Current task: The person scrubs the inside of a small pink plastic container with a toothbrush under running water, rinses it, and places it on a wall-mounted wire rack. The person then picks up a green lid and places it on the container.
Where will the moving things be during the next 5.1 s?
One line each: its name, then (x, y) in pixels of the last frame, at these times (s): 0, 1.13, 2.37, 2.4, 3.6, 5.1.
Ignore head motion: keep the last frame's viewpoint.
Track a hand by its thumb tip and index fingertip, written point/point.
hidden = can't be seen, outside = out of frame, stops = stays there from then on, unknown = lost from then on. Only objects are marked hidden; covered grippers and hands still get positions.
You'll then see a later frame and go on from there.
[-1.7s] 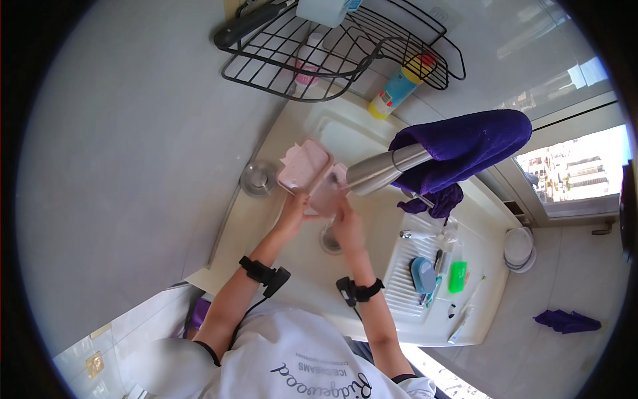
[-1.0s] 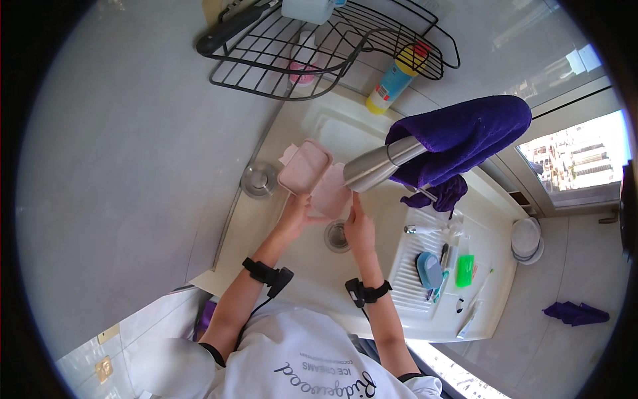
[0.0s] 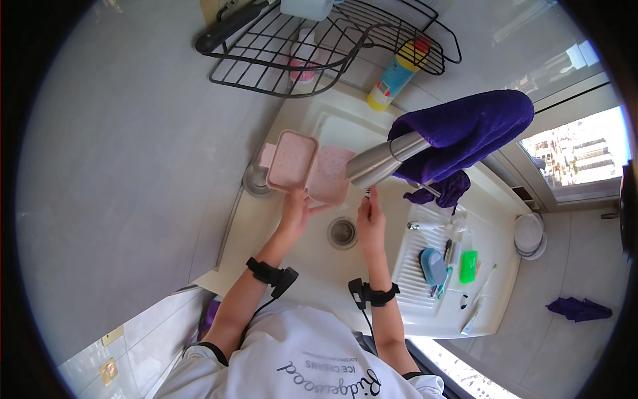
pink hinged plastic container: (310, 169) (313, 176) (325, 186) (325, 187) (315, 189) (319, 195)
black and white toothbrush: (367, 196) (345, 228) (359, 216) (359, 217) (344, 205) (334, 202)
left hand: (302, 186)/(311, 178) (304, 187)/(317, 186) (326, 205)/(331, 200) (327, 207)/(334, 203) (321, 205)/(332, 200) (313, 211)/(320, 209)
right hand: (363, 203)/(373, 183) (348, 209)/(342, 210) (350, 210)/(347, 205) (349, 210)/(347, 206) (334, 198)/(333, 200) (328, 204)/(331, 194)

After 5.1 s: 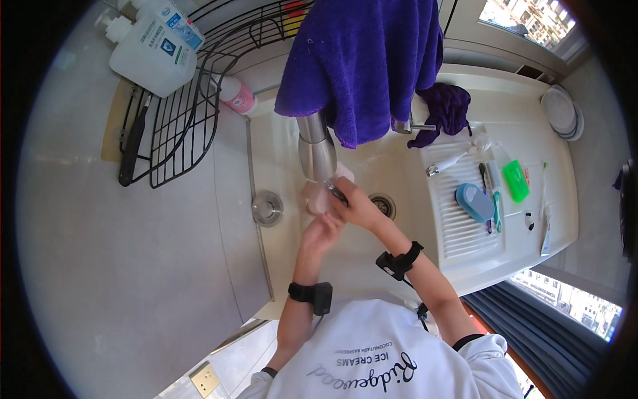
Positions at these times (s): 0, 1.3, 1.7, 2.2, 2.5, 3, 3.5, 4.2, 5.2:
pink hinged plastic container: (323, 195) (327, 197) (326, 196) (331, 208) (332, 199) (323, 192) stops
black and white toothbrush: (338, 195) (326, 197) (328, 197) (329, 203) (354, 172) (345, 183) stops
left hand: (328, 210)/(334, 205) (327, 218)/(333, 215) (329, 216)/(335, 214) (334, 220)/(337, 220) (329, 221)/(328, 222) (327, 206)/(329, 207) (328, 207)/(331, 207) (328, 207)/(325, 210) (330, 207)/(334, 205)
right hand: (333, 199)/(332, 189) (332, 207)/(326, 191) (329, 204)/(328, 196) (334, 209)/(333, 203) (351, 178)/(352, 174) (334, 188)/(341, 187) (332, 187)/(336, 178) stops

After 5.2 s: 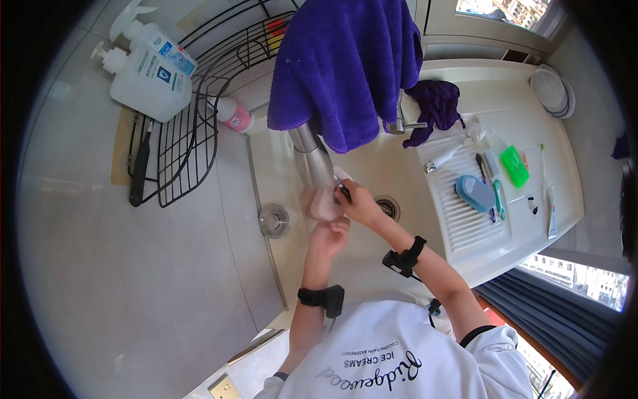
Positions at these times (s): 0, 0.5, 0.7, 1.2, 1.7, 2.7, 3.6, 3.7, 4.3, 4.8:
pink hinged plastic container: (322, 200) (314, 197) (312, 198) (316, 195) (315, 187) (328, 189) (319, 172) (320, 167) (314, 193) (309, 195)
black and white toothbrush: (343, 191) (351, 194) (349, 194) (350, 188) (355, 200) (369, 217) (361, 215) (358, 216) (375, 181) (338, 187)
left hand: (334, 213)/(337, 211) (326, 207)/(333, 205) (326, 208)/(333, 206) (330, 206)/(335, 206) (318, 197)/(327, 194) (327, 198)/(322, 187) (320, 188)/(317, 178) (318, 183)/(318, 175) (333, 197)/(342, 195) (324, 198)/(332, 200)
right hand: (338, 193)/(339, 186) (339, 186)/(338, 190) (336, 188)/(336, 192) (338, 187)/(341, 189) (344, 185)/(342, 187) (351, 202)/(351, 203) (338, 198)/(337, 200) (336, 199)/(336, 202) (361, 188)/(365, 184) (329, 195)/(328, 189)

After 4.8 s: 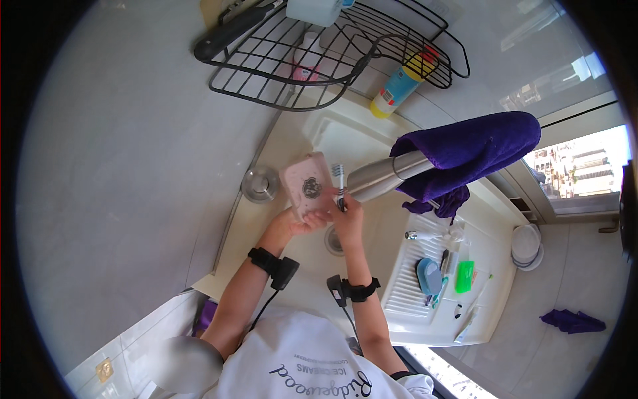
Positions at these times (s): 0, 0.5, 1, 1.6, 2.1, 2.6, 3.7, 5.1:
pink hinged plastic container: (310, 187) (317, 191) (318, 197) (320, 200) (330, 195) (328, 194) (329, 192) (337, 199)
black and white toothbrush: (341, 199) (342, 200) (346, 203) (349, 205) (363, 222) (359, 221) (359, 217) (367, 220)
left hand: (320, 198)/(328, 206) (328, 206)/(329, 212) (321, 213)/(324, 218) (330, 214)/(336, 216) (317, 206)/(310, 195) (319, 208)/(313, 194) (322, 204)/(317, 190) (313, 183)/(312, 176)
right hand: (329, 200)/(330, 195) (333, 195)/(334, 199) (335, 197)/(336, 204) (340, 199)/(339, 205) (352, 217)/(350, 208) (349, 217)/(348, 208) (350, 211)/(350, 203) (362, 219)/(366, 210)

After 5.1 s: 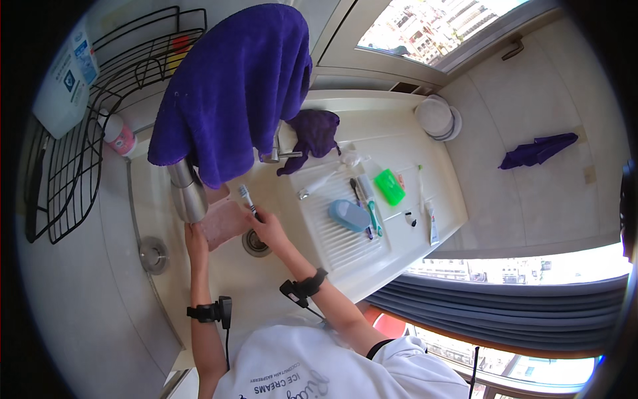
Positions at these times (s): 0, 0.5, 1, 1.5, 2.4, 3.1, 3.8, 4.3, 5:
pink hinged plastic container: (220, 215) (228, 212) (207, 220) (195, 222) (213, 222) (217, 222) (212, 223) (208, 224) (233, 218)
black and white toothbrush: (255, 212) (257, 219) (243, 220) (232, 224) (243, 226) (247, 233) (242, 230) (239, 226) (260, 234)
left hand: (193, 220)/(192, 212) (212, 228)/(211, 218) (200, 231)/(194, 220) (190, 233)/(180, 222) (181, 222)/(196, 220) (188, 222)/(206, 228) (184, 226)/(198, 225) (203, 233)/(196, 225) (217, 227)/(213, 221)
right hand: (249, 215)/(248, 205) (247, 223)/(245, 208) (231, 227)/(229, 207) (215, 229)/(214, 223) (233, 230)/(218, 220) (239, 239)/(218, 223) (230, 234)/(223, 229) (224, 233)/(221, 226) (250, 242)/(244, 236)

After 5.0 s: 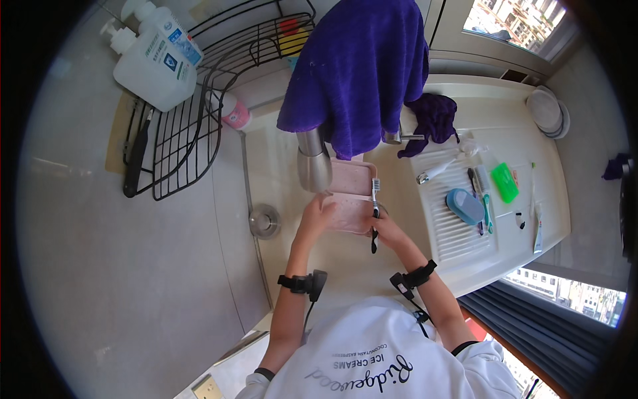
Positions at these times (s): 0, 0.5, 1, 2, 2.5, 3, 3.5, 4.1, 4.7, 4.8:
pink hinged plastic container: (350, 196) (340, 191) (338, 195) (329, 196) (340, 207) (326, 213) (329, 217) (358, 209) (351, 182) (347, 209)
black and white toothbrush: (375, 214) (367, 207) (364, 209) (345, 200) (368, 190) (391, 149) (401, 136) (393, 211) (410, 254) (413, 254)
metal faucet lever: (413, 137) (413, 137) (413, 137) (413, 137) (413, 137) (411, 136) (402, 125) (432, 149) stops
left hand: (333, 202)/(329, 196) (327, 202)/(323, 192) (330, 205)/(326, 196) (333, 221)/(329, 210) (323, 216)/(324, 188) (314, 223)/(310, 205) (318, 212)/(317, 213) (351, 201)/(347, 196) (342, 201)/(340, 203) (332, 201)/(330, 201)
right hand: (364, 220)/(359, 215) (355, 213)/(352, 209) (352, 219)/(349, 212) (327, 204)/(326, 192) (357, 191)/(349, 176) (388, 153)/(384, 150) (391, 146)/(388, 146) (405, 213)/(405, 210) (420, 259)/(403, 248) (422, 261)/(405, 249)

